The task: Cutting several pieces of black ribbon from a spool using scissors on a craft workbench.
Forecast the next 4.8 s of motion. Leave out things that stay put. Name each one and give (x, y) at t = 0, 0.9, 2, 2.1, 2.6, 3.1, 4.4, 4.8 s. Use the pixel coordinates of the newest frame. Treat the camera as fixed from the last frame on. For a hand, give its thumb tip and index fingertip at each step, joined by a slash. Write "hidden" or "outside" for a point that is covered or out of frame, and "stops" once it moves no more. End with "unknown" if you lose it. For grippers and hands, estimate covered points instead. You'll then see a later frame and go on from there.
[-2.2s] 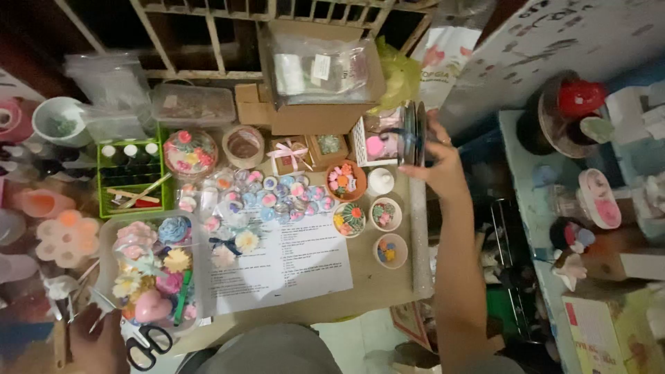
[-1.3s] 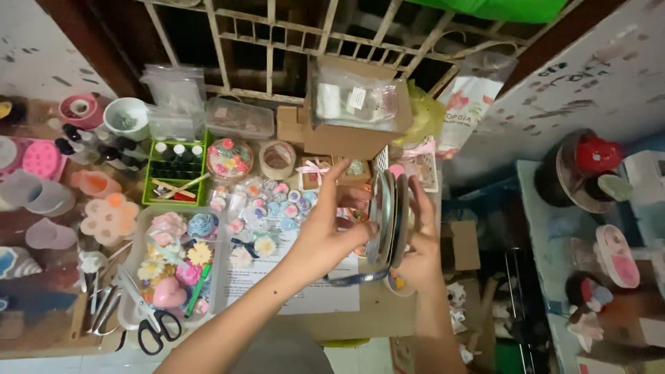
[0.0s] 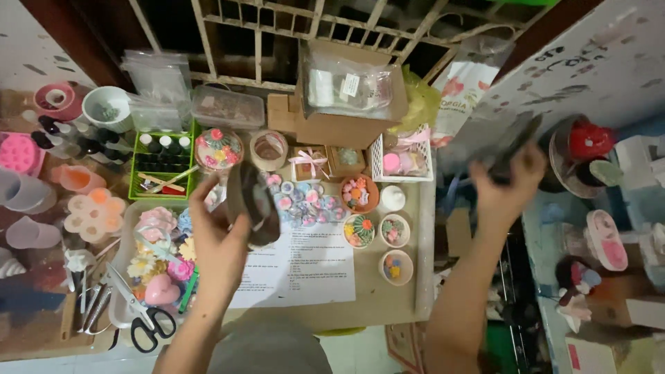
black spool of pale blue ribbon: (253, 204) (251, 221) (296, 307) (295, 308) (267, 306) (287, 307) (293, 369) (286, 352)
stack of black ribbon spools: (514, 152) (408, 140) stops
left hand: (245, 216)/(215, 177) (248, 241)/(219, 203) (243, 290)/(264, 284) (252, 313)/(264, 306) (256, 313)/(249, 311) (248, 307)/(251, 307) outside (118, 351)/(121, 350)
right hand: (470, 164)/(509, 148) (380, 153)/(410, 143) (304, 311)/(322, 302) (300, 315)/(319, 305) (291, 324)/(272, 306) (287, 337)/(280, 301) outside/(279, 364) (278, 355)/(284, 343)

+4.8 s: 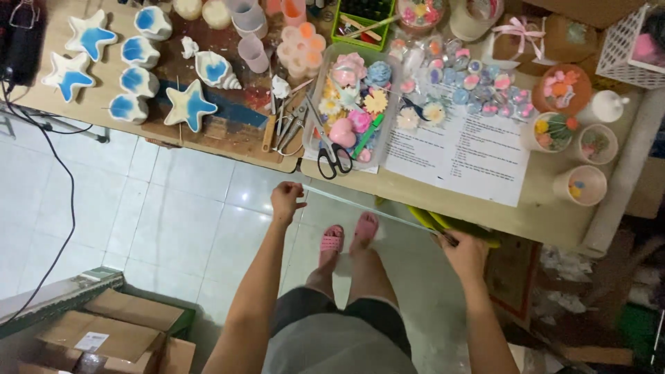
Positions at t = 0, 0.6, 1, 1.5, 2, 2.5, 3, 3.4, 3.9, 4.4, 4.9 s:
black spool of pale blue ribbon: (447, 239) (451, 232) (449, 223) (440, 228) (443, 225) (439, 236) (434, 236) (440, 238) (462, 249) (453, 244) (365, 258)
left hand: (299, 185)/(300, 186) (303, 172)/(302, 174) (304, 171)/(303, 175) (306, 172)/(305, 175) (305, 171)/(304, 174) (304, 172)/(303, 174) (304, 171)/(302, 174) (294, 174)/(294, 177) (417, 205)/(416, 199) (442, 201)/(445, 190) (346, 210)/(343, 193)
right hand: (438, 238)/(446, 231) (437, 229)/(447, 227) (437, 219)/(449, 222) (440, 232)/(439, 218) (428, 215)/(434, 217) (428, 212)/(430, 211) (424, 211)/(430, 212) (439, 213)/(434, 211) (458, 211)/(452, 205) (449, 209)/(443, 201) (323, 164)/(329, 155)

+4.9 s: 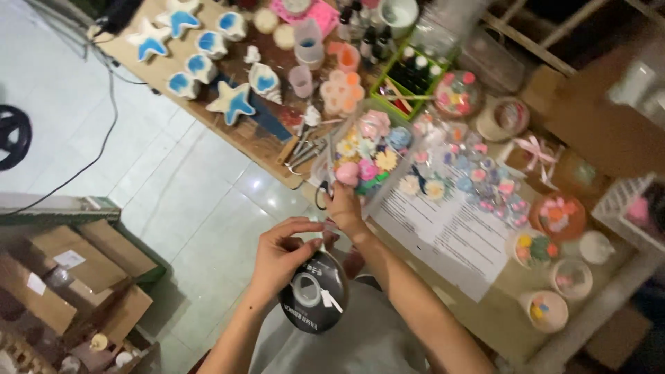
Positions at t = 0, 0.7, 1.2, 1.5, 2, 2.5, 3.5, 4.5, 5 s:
black spool of pale blue ribbon: (312, 291) (297, 251) (317, 253) (313, 255) (311, 225) (329, 179) (376, 243) (428, 301) (421, 290)
black-handled scissors: (329, 185) (385, 275) (394, 286) (394, 290) (415, 274) (427, 277) (464, 269) stops
cut piece of pale blue ribbon: hidden hidden hidden hidden (361, 171) (359, 141) (369, 144) stops
left hand: (314, 242)/(317, 227) (321, 199)/(335, 175) (357, 212)/(373, 192) (355, 214)/(372, 194) (345, 192)/(362, 164) (348, 150)/(358, 127) (392, 201)/(393, 200) (302, 204)/(304, 207) (309, 200)/(308, 201)
right hand: (324, 193)/(332, 188) (395, 308)/(389, 267) (403, 322)/(397, 280) (400, 315)/(396, 284) (414, 303)/(408, 283) (426, 290)/(425, 276) (430, 259)/(419, 242) (417, 295)/(427, 291) (414, 286)/(420, 284)

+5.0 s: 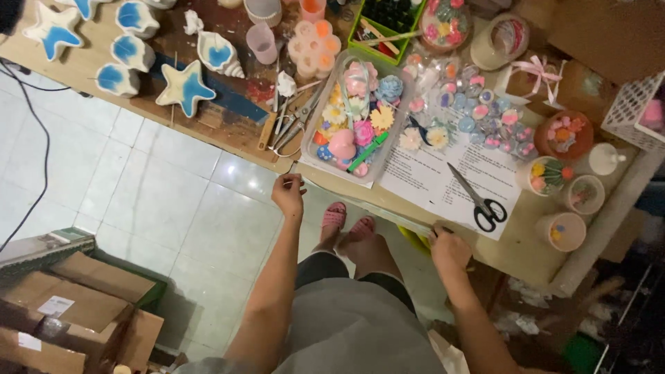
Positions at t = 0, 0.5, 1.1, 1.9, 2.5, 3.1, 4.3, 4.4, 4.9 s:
black spool of pale blue ribbon: (436, 234) hidden hidden hidden hidden (430, 254) (493, 256) (496, 261) (492, 285)
left hand: (297, 174)/(297, 176) (297, 172)/(294, 172) (297, 173)/(292, 172) (295, 174)/(291, 173) (295, 174)/(292, 174) (338, 194)/(343, 196) (503, 222)/(509, 209) (510, 225)/(516, 210) (528, 241)/(533, 220)
right hand: (429, 232)/(434, 228) (424, 240)/(430, 244) (410, 249)/(413, 248) (409, 229)/(415, 238) (411, 230)/(414, 238) (442, 233)/(440, 231) (532, 225)/(509, 208) (499, 223)/(501, 214) (483, 230)/(491, 220)

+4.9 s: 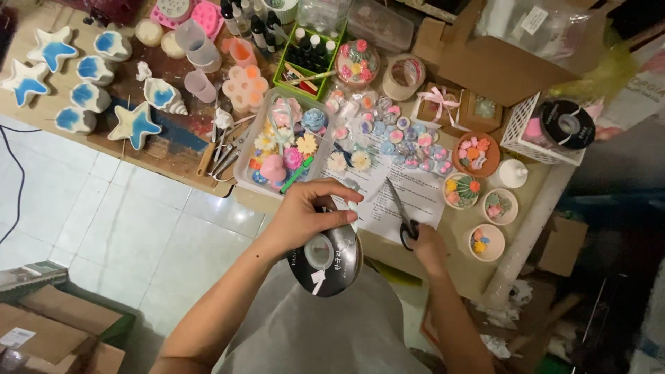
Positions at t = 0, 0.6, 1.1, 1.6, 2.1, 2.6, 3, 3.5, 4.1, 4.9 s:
black spool of pale blue ribbon: (323, 257) (315, 246) (316, 250) (315, 250) (316, 251) (317, 252) (317, 252) (314, 252) (310, 253) (303, 250)
black-handled scissors: (405, 220) (408, 291) (404, 293) (403, 293) (403, 295) (401, 295) (401, 294) (400, 295) (400, 297) (410, 290)
left hand: (353, 218)/(358, 201) (352, 221)/(363, 196) (353, 230)/(363, 199) (351, 232)/(364, 201) (352, 230)/(364, 201) (353, 232)/(366, 201) (352, 231)/(365, 201) (351, 233)/(364, 202) (348, 232)/(360, 200) (340, 229)/(353, 192)
right hand: (410, 237)/(418, 228) (420, 315)/(409, 305) (408, 317)/(404, 307) (406, 319)/(405, 314) (408, 320)/(402, 310) (408, 320)/(400, 316) (405, 317)/(402, 316) (408, 320)/(399, 304) (410, 322)/(402, 323) (422, 312)/(408, 322)

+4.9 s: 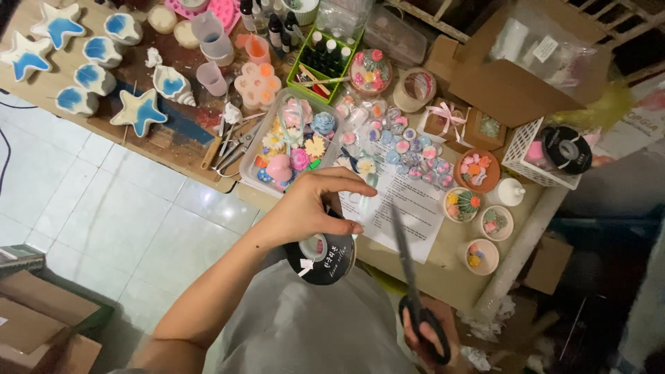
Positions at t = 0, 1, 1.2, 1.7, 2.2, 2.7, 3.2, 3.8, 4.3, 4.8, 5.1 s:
black spool of pale blue ribbon: (319, 250) (271, 176) (276, 179) (371, 253) (390, 264) (364, 266) (370, 267) (363, 265) (360, 271) (357, 278) (355, 281)
black-handled scissors: (412, 296) (417, 248) (424, 235) stops
cut piece of pale blue ribbon: (367, 197) (282, 129) (288, 130) (300, 132) stops
left hand: (357, 232)/(373, 196) (279, 150)/(260, 125) (274, 148)/(244, 133) (371, 213)/(358, 184) (339, 212)/(341, 211) (251, 195)/(255, 195) (245, 194)/(244, 197) stops
right hand: (426, 319)/(409, 328) (411, 263)/(424, 260) (422, 248)/(435, 239) (370, 265)/(368, 236) (374, 272)/(384, 244) (353, 264)/(361, 257) (360, 264)/(374, 264) (356, 262)/(375, 263) (360, 262)/(359, 254) (357, 258)/(355, 259) (358, 261)/(355, 261)

